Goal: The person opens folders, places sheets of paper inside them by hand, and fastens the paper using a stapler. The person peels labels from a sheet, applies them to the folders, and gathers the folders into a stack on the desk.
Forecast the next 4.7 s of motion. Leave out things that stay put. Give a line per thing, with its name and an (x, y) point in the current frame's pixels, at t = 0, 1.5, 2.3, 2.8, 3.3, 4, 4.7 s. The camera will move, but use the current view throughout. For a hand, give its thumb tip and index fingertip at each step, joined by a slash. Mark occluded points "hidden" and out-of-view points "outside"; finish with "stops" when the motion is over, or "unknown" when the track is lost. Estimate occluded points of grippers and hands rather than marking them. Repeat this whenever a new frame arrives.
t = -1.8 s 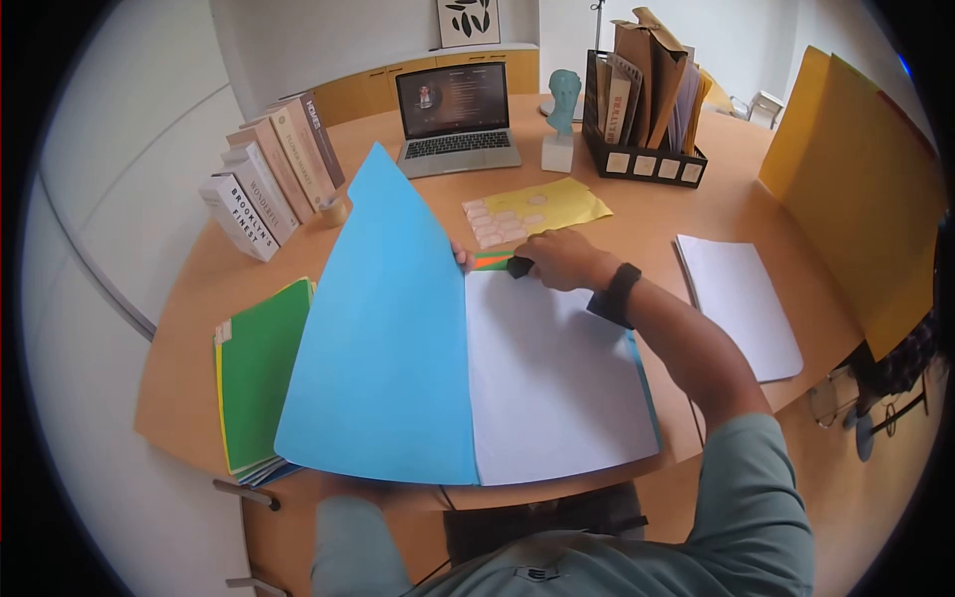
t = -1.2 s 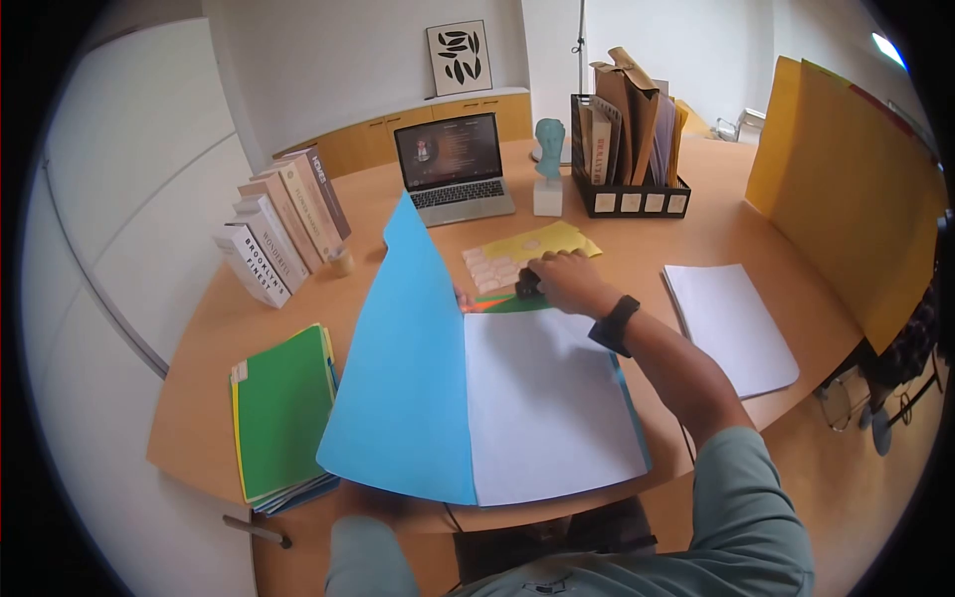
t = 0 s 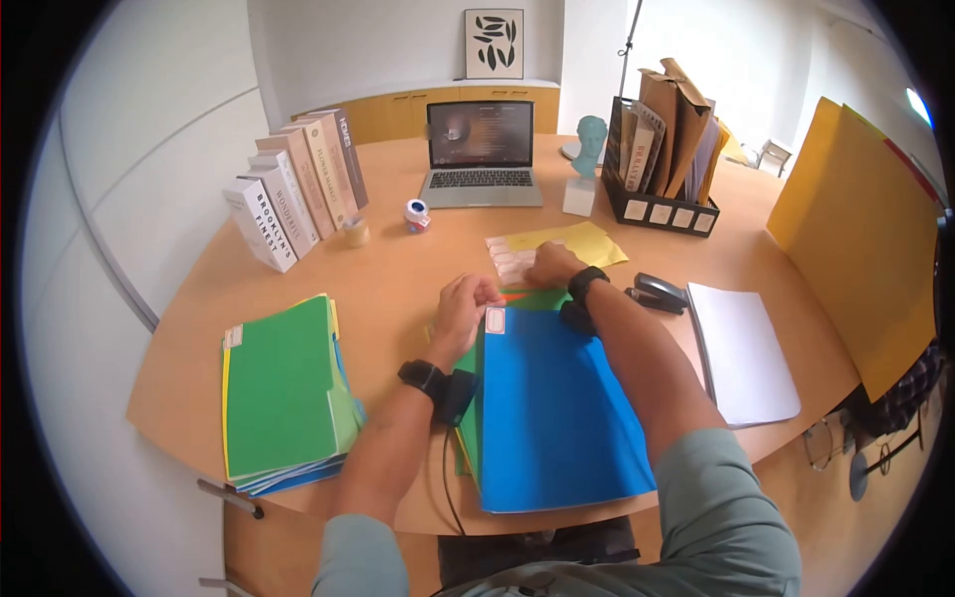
blue folder: (560, 410) (555, 386) (277, 350) (294, 398) (273, 402) stops
green folder: (466, 418) (466, 418) (466, 418) (466, 418) (466, 418) (466, 418) (545, 391)
left hand: (476, 276)/(489, 283) (511, 293)/(513, 303) (209, 323)/(215, 325) (288, 333)/(292, 341) (443, 308)/(433, 308) (464, 311)/(465, 297) (459, 321)/(465, 310)
right hand: (531, 273)/(543, 267) (515, 255)/(522, 250) (649, 289)/(644, 283) (638, 300)/(633, 303) (530, 194)/(529, 188) (607, 272)/(608, 278) (629, 343)/(621, 343)

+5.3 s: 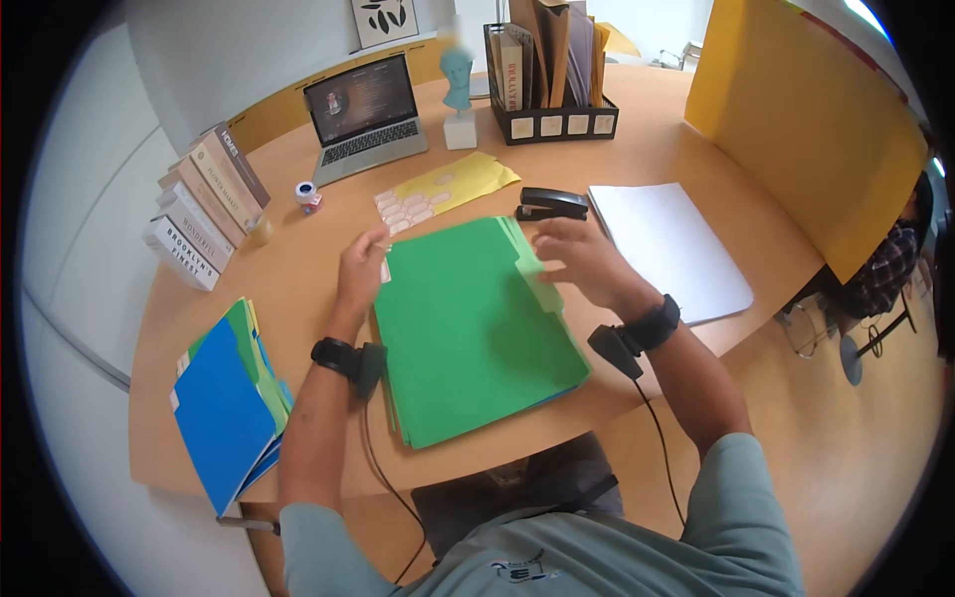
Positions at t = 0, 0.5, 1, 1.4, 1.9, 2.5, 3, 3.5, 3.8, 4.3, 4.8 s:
green folder: (475, 328) (466, 316) (405, 338) (401, 343) (389, 348) (362, 352) (360, 342) (358, 343) (360, 345) stops
white paper sheet: (671, 248) (671, 248) (671, 248) (668, 248) (669, 174) (472, 317) (473, 319) (472, 322) (476, 324) (477, 328) (490, 335)
left hand: (380, 246)/(381, 233) (384, 243)/(393, 223) (346, 251)/(358, 252) (352, 251)/(365, 253) (345, 251)/(358, 254) (335, 252)/(347, 255) (333, 251)/(345, 255) (328, 252)/(341, 257) (327, 255)/(340, 259) (325, 253)/(339, 257) (327, 241)/(340, 246)
right hand: (540, 241)/(530, 235) (483, 187)/(454, 195) (683, 219)/(698, 214) (705, 230)/(710, 230) (725, 145)/(722, 150) (518, 256)/(523, 258) (517, 260)/(526, 269) (516, 259)/(529, 270) (518, 263)/(533, 271) (521, 266)/(532, 267) (528, 243)/(538, 239)

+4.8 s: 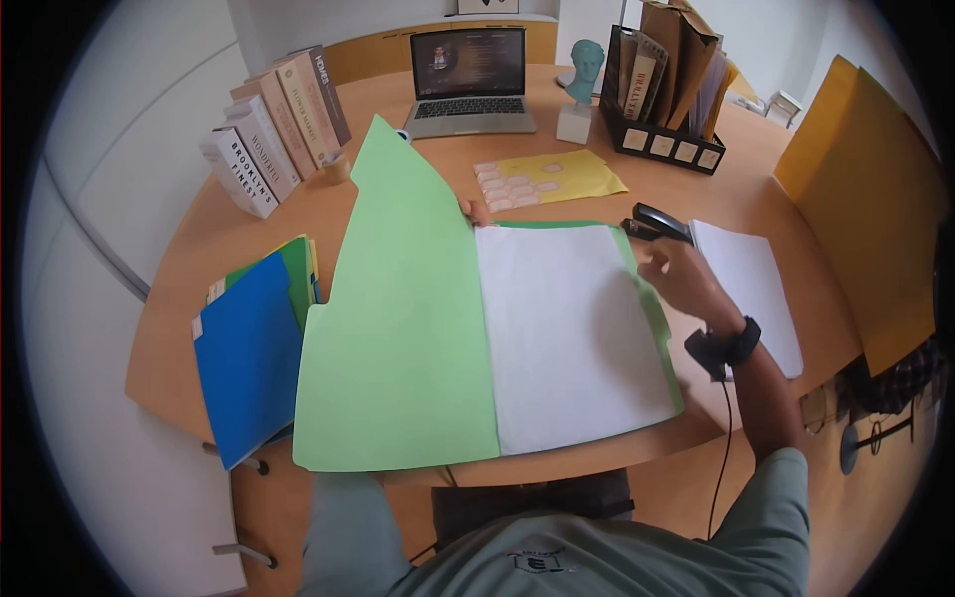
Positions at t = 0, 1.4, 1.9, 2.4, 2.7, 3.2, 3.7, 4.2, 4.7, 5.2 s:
green folder: (485, 340) (488, 337) (489, 337) (490, 340) (488, 343) (489, 341) (570, 320) (573, 341) stops
black stapler: (658, 225) (553, 203) (536, 208) (539, 221) (534, 232) (539, 222) (641, 205) (651, 212) (662, 219) (662, 219)
left hand: (433, 202)/(446, 211) (451, 205)/(463, 217) (452, 208)/(465, 219) (453, 210)/(466, 222) (452, 213)/(465, 226) (455, 216)/(469, 230) (497, 208)/(504, 205) (483, 226)/(483, 227) (482, 231)/(477, 235) (459, 220)/(467, 232)
right hand: (647, 265)/(654, 262) (568, 209)/(558, 196) (552, 209)/(538, 199) (560, 223)/(534, 219) (555, 234)/(534, 228) (561, 227)/(538, 216) (651, 214)/(643, 202) (581, 185)/(580, 189) (525, 198)/(536, 191) (526, 195)/(523, 196)

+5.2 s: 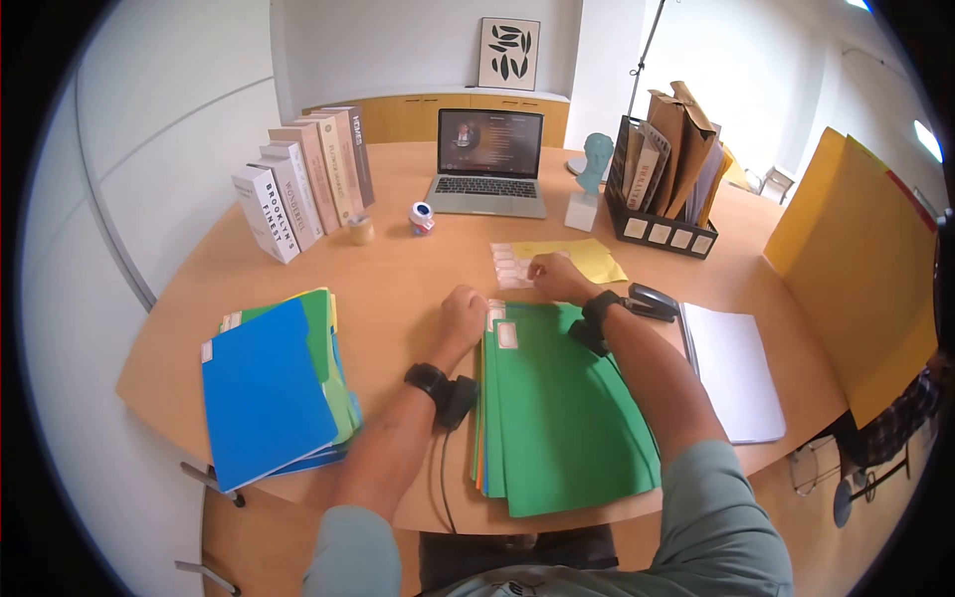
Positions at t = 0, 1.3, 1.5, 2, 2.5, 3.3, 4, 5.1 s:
green folder: (570, 409) (557, 400) (559, 409) (417, 403) (259, 379) (283, 380) stops
green folder: (494, 415) (494, 415) (494, 415) (494, 415) (494, 415) (494, 415) (574, 393) hidden
left hand: (476, 297)/(481, 307) (513, 297)/(518, 295) (528, 317)/(530, 324) (329, 301)/(333, 327) (199, 375)/(201, 378) (271, 303)/(267, 304) (508, 302)/(519, 291) unknown
right hand: (537, 278)/(533, 279) (549, 271)/(539, 249) (546, 271)/(551, 261) (641, 248)/(634, 266) (648, 320)/(647, 332) (654, 332)/(642, 328) (648, 307)/(629, 304) (754, 355)/(765, 348)

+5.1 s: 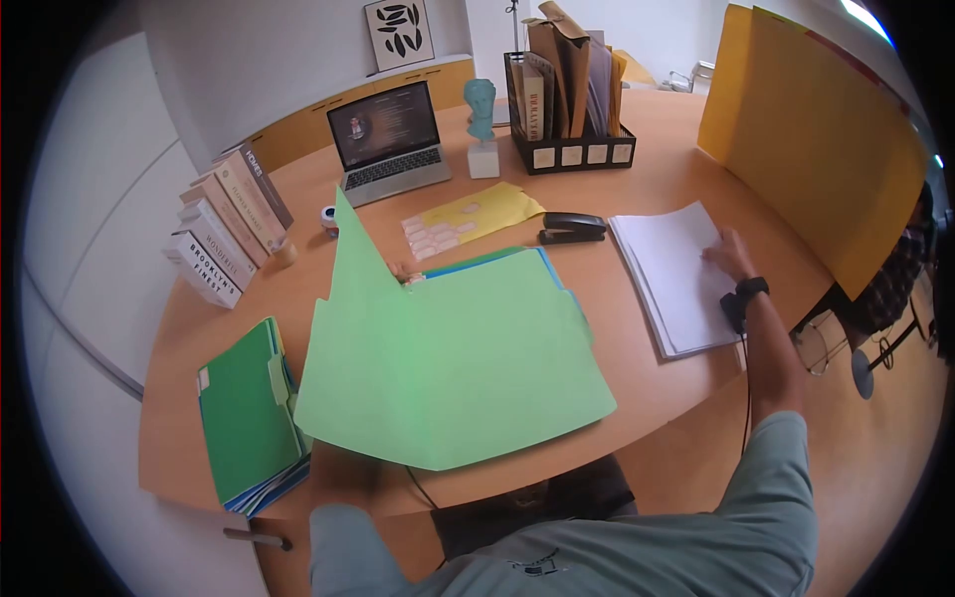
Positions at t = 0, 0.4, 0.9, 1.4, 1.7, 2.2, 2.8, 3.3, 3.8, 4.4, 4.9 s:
green folder: hidden hidden (416, 371) (415, 375) (447, 366) (494, 336) (419, 374) (426, 373) stops
white paper sheet: (677, 276) (687, 220) (529, 295) (501, 347) (509, 344) (500, 345) (491, 347) stops
right hand: (706, 250)/(717, 241) (729, 176)/(731, 175) (591, 219)/(587, 228) (547, 282)/(551, 276) (538, 279)/(540, 282) (538, 289)/(540, 289) (526, 282)/(534, 272) stops

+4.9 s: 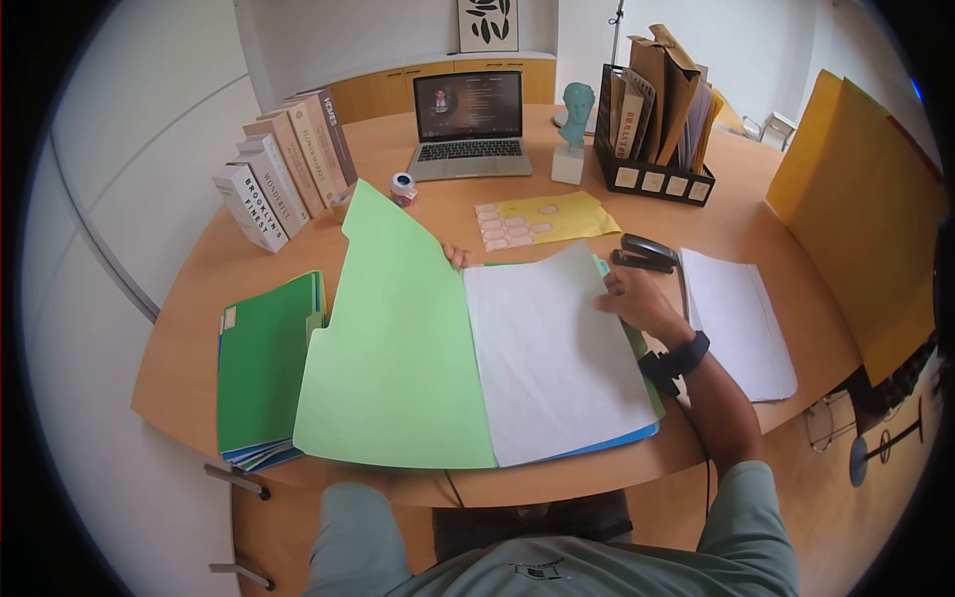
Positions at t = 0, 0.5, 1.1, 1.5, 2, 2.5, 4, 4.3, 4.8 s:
black stapler: (645, 254) (645, 254) (621, 243) (531, 248) (531, 250) stops
white paper sheet: (555, 357) (552, 359) (568, 367) stops
left hand: (380, 341)/(389, 344) (392, 316)/(401, 321) (440, 237)/(445, 244) (453, 225)/(456, 232) (459, 224)/(461, 232) (460, 225)/(462, 233) (467, 228)/(468, 237) stops
right hand: (600, 304)/(607, 291) (600, 298)/(616, 283) (637, 252)/(635, 234) (555, 252)/(542, 235) (555, 255)/(541, 242) (553, 262)/(534, 254) (547, 347)/(536, 306) (545, 345)/(538, 306) (554, 295)/(545, 270)

